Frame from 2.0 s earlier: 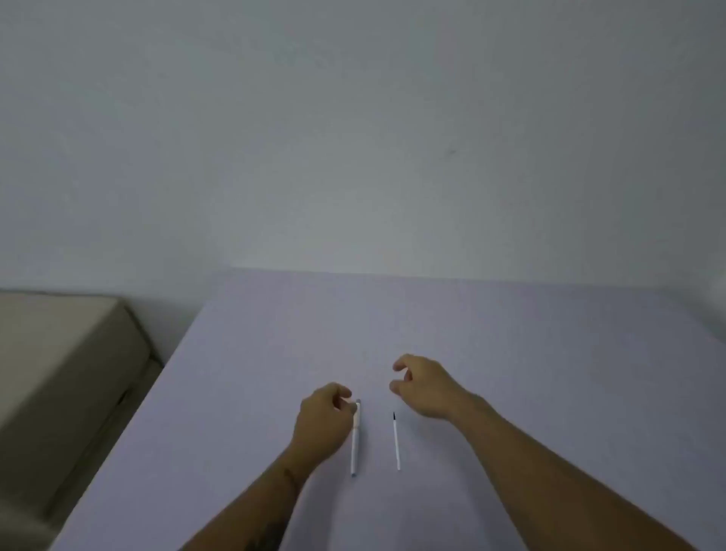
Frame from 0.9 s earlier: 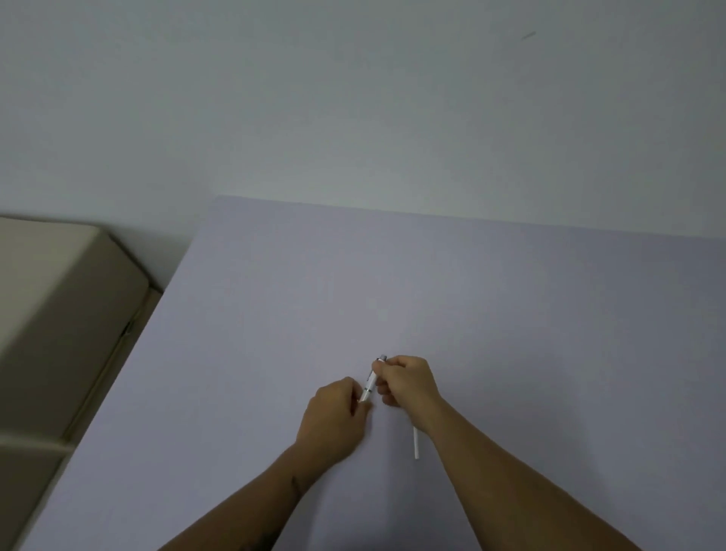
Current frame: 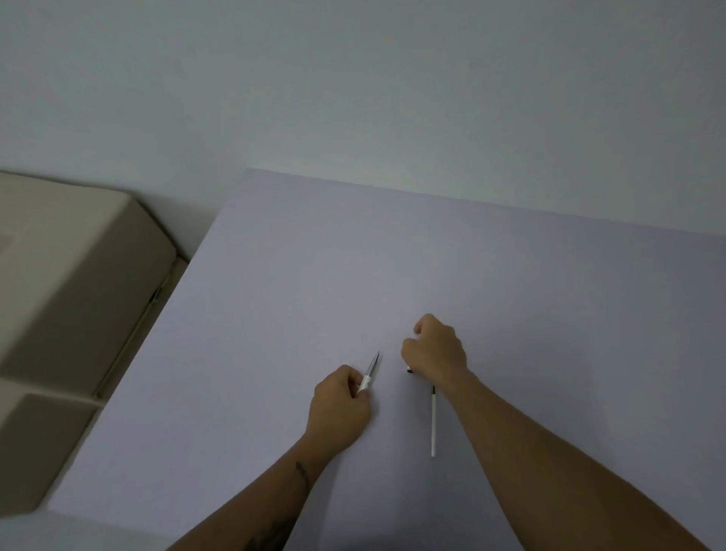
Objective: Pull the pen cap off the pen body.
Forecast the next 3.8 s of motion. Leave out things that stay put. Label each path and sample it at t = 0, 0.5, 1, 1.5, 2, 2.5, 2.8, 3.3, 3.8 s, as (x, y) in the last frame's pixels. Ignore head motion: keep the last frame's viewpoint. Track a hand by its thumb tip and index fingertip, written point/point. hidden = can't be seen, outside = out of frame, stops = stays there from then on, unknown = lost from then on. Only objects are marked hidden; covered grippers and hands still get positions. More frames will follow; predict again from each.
white pen body: (362, 389) (384, 384) (385, 397) (386, 396) (378, 394) (378, 393) (379, 393) (376, 387) (376, 384)
white pen cap with clip: (410, 367) (413, 350) stops
silver pen tip section: (373, 365) (394, 370) (397, 385) (406, 383) (404, 381) (404, 379) (397, 384) (394, 377) (396, 373)
left hand: (361, 391)/(364, 391) (385, 389)/(380, 389) (383, 396)/(384, 400) (385, 397)/(386, 398) (374, 394)/(379, 397) (375, 393)/(379, 397) (373, 393)/(378, 397) (374, 389)/(376, 390) (372, 385)/(376, 386)
right hand: (414, 344)/(417, 336) (394, 362)/(396, 375) (399, 375)/(397, 387) (414, 369)/(411, 383) (407, 389)/(402, 370) (404, 389)/(396, 373) (406, 377)/(403, 385) (402, 371)/(400, 360) (397, 378)/(393, 368)

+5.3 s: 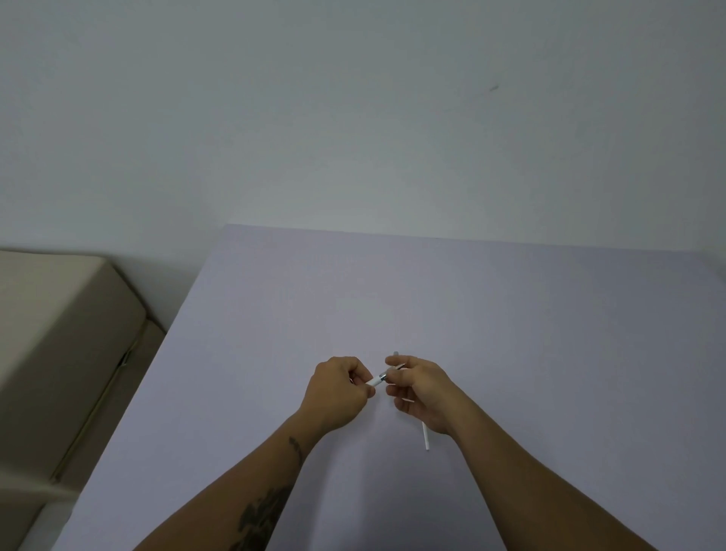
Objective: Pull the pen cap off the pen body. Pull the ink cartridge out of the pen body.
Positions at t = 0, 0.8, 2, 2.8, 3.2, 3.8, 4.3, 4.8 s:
white pen body: (371, 384) (371, 381) (358, 373) (338, 384) (340, 378) (325, 389) (367, 391) (389, 398)
silver pen tip section: (388, 374) (385, 373) (390, 344) (369, 344) (367, 339) (367, 364) (383, 363) (383, 363)
clear ink cartridge with black ink: hidden hidden (372, 361) (355, 363) (350, 363) (333, 372) (372, 382) (410, 403)
left hand: (367, 387)/(371, 386) (367, 383)/(370, 383) (352, 372)/(358, 376) (335, 388)/(338, 387) (336, 384)/(349, 376) (325, 393)/(331, 387) (365, 395)/(367, 396) (385, 400)/(391, 405)
right hand: (389, 375)/(383, 367) (385, 370)/(380, 374) (390, 348)/(382, 343) (372, 346)/(364, 348) (368, 339)/(363, 343) (369, 366)/(376, 365) (373, 377)/(370, 382) (445, 393)/(455, 402)

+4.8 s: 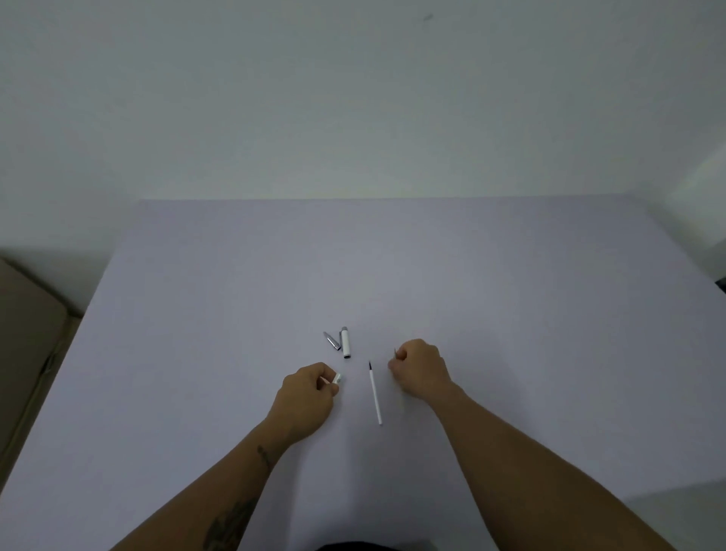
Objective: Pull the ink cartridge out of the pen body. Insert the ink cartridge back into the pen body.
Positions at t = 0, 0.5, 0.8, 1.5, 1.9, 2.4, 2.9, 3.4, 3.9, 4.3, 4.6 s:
white pen body: (336, 379) (328, 389) (332, 383) (309, 389) (303, 388) (302, 372) (295, 359) (290, 364) (291, 369) (297, 371) (306, 371)
silver pen tip section: (331, 341) (331, 341) (331, 341) (331, 341) (331, 341) (331, 341) (331, 341) (320, 337) (309, 313) (309, 343) (319, 349)
white ink cartridge: (375, 393) (375, 393) (374, 393) (337, 338) (321, 341) (313, 346) (302, 332) (297, 339) (302, 342) hidden hidden
clear ink cartridge with black ink: (358, 382) (397, 396) hidden hidden hidden hidden (394, 392) stops
left hand: (331, 383)/(338, 387) (321, 396)/(331, 393) (330, 392)/(330, 388) (301, 397)/(312, 388) (298, 394)/(307, 384) (297, 378)/(304, 368) (289, 368)/(298, 360) (283, 374)/(291, 368) (284, 380)/(293, 373) (290, 381)/(299, 373) (299, 381)/(309, 374)
right hand: (395, 365)/(404, 374) (390, 369)/(397, 369) (372, 380)/(380, 379) (342, 338)/(339, 349) (328, 337)/(323, 349) (317, 337)/(318, 349) (343, 329)/(335, 323) (325, 335)/(331, 332) (316, 316)/(310, 325) (314, 342)/(307, 345) (323, 342)/(327, 346)

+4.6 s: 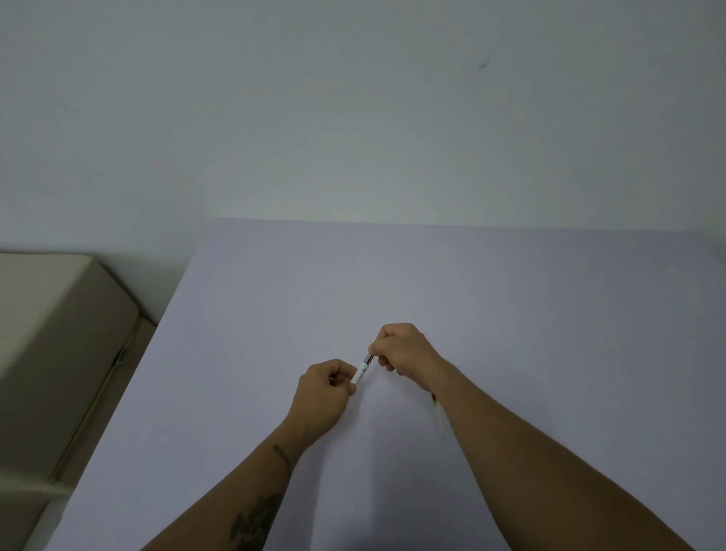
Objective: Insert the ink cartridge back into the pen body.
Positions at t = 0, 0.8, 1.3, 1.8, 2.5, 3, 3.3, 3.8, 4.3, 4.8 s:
white pen body: (356, 377) (364, 391) (360, 382) (363, 376) (361, 370) (359, 369) (360, 370) (363, 367) stops
silver pen tip section: (370, 357) (383, 369) (377, 360) (378, 354) (376, 346) (374, 346) (376, 345) (378, 341) (380, 339) (380, 347)
left hand: (349, 385)/(358, 380) (356, 399)/(364, 397) (352, 389)/(361, 386) (355, 384)/(363, 380) (355, 377)/(363, 373) (354, 377)/(361, 372) (353, 378)/(361, 374) (356, 373)/(364, 370) stops
right hand: (374, 350)/(377, 355) (379, 363)/(381, 366) (373, 345)/(388, 361) (373, 339)/(388, 360) (378, 338)/(370, 337) (370, 337)/(376, 345) (377, 345)/(367, 346) (383, 342)/(367, 336) (377, 340)/(369, 340) (374, 340)/(377, 350)

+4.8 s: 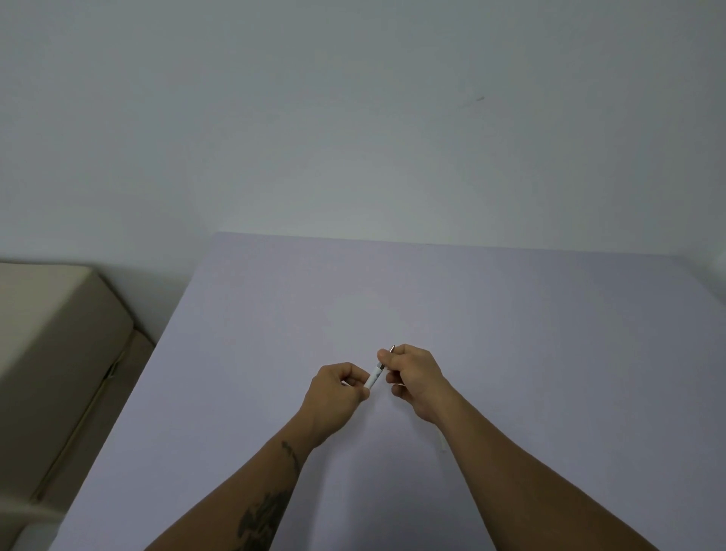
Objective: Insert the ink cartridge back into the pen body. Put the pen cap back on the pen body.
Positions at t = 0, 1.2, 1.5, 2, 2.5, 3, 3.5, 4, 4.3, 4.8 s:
white pen body: (370, 382) (374, 393) (373, 391) (370, 391) (375, 396) (382, 392) (380, 388) (378, 375) (370, 379) (356, 392)
white pen cap with clip: hidden hidden hidden hidden hidden hidden hidden (399, 360) (399, 360) (393, 346)
silver pen tip section: (385, 360) (385, 356) (388, 358) (386, 356) (389, 362) (394, 360) (392, 357) (388, 352) (378, 357) (365, 369)
left hand: (364, 389)/(370, 384) (373, 395)/(378, 390) (369, 393)/(377, 390) (366, 392)/(375, 389) (370, 398)/(379, 396) (376, 395)/(387, 392) (376, 389)/(384, 387) (373, 383)/(380, 382) (366, 387)/(372, 386) (352, 400)/(358, 398)
right hand: (379, 354)/(381, 363) (380, 354)/(371, 358) (378, 355)/(392, 365) (387, 358)/(379, 360) (386, 362)/(386, 373) (388, 359)/(384, 365) (387, 361)/(383, 364) (396, 358)/(398, 356) (417, 371)/(408, 356) (392, 359)/(397, 360)

